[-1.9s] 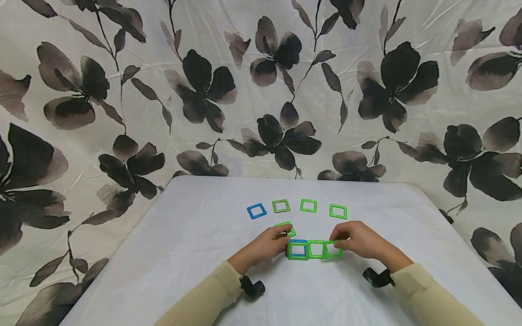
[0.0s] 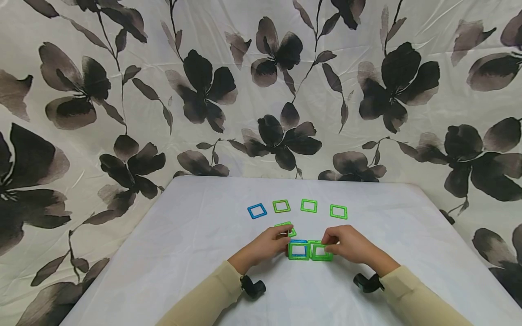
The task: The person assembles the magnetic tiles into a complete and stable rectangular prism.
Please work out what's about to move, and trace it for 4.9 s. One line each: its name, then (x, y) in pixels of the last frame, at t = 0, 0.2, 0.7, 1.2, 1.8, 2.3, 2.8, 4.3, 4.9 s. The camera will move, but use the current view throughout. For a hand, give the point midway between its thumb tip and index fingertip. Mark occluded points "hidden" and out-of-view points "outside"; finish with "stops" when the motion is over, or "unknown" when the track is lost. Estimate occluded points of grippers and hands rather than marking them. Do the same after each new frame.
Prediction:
green and blue magnetic tile assembly: (303, 249) (303, 249) (303, 249) (305, 249) (306, 249) (306, 250) stops
left hand: (285, 231) (285, 231) (285, 231) (284, 231) (285, 231) (285, 231) (286, 229) (298, 220) (298, 222)
right hand: (315, 247) (314, 246) (313, 246) (312, 246) (312, 246) (310, 246) (309, 247) (299, 227) (300, 225)

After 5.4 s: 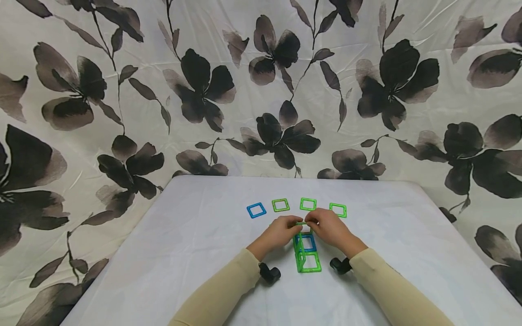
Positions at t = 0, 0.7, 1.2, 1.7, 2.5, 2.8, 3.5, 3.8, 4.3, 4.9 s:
green square magnetic tile: (338, 210) (338, 210) (338, 210) (338, 210) (336, 210) (336, 211) (333, 214) (332, 217) (329, 221) (326, 229)
right hand: (297, 222) (293, 219) (306, 212) (318, 211) (327, 214) (327, 215) (327, 216) (323, 217) (318, 220) (313, 221)

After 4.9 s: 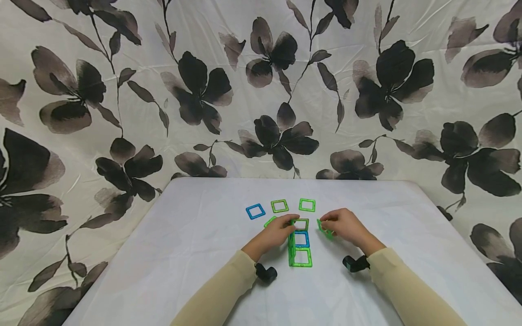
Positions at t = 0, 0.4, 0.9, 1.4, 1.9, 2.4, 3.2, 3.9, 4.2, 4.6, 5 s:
green square magnetic tile: (325, 229) (321, 233) (315, 235) (312, 236) (310, 235) (309, 235) (309, 235) (309, 235) hidden hidden hidden
right hand: (312, 221) (310, 222) (306, 224) (302, 225) (299, 225) (298, 224) (298, 223) (299, 220) (303, 215) (301, 212) (300, 212)

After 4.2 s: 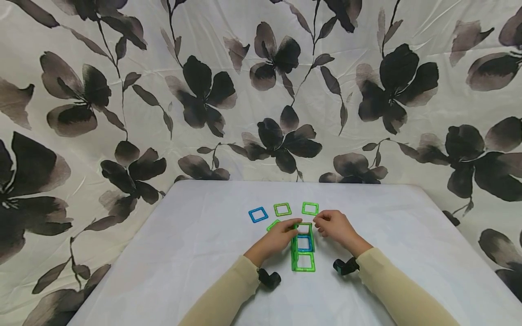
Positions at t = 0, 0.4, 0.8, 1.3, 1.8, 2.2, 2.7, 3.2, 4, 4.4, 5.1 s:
green square magnetic tile: (310, 208) (310, 208) (310, 208) (310, 208) (308, 208) (308, 210) (311, 213) (317, 217) (322, 224) (324, 229) (330, 240)
right hand: (306, 219) (304, 215) (303, 215) (302, 211) (299, 212) (299, 214) (302, 216) (309, 219) (313, 224) (313, 228) (316, 232)

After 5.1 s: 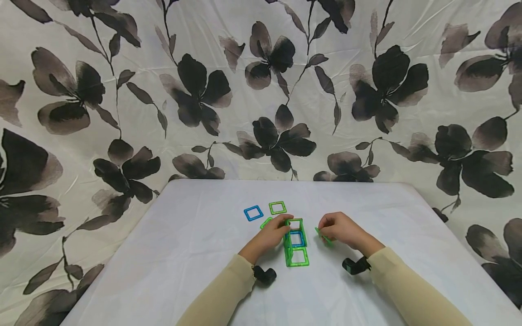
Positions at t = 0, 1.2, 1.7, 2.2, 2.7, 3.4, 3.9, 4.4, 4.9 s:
green square magnetic tile: (325, 236) (316, 253) (316, 252) (315, 255) (311, 257) (307, 254) stops
right hand: (311, 229) (308, 237) (308, 237) (303, 246) (297, 246) (295, 243) (295, 241) stops

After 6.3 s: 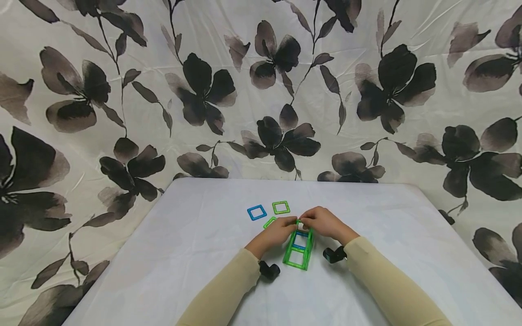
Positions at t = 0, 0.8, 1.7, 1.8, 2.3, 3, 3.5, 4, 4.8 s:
green and blue magnetic tile assembly: (299, 247) (303, 245) (308, 240) (309, 239) (313, 235) stops
left hand: (290, 219) (284, 230) (283, 226) (284, 225) (290, 221) (292, 216) (292, 215) (281, 210) (269, 225)
right hand: (293, 220) (303, 220) (313, 222) (314, 222) (319, 219) stops

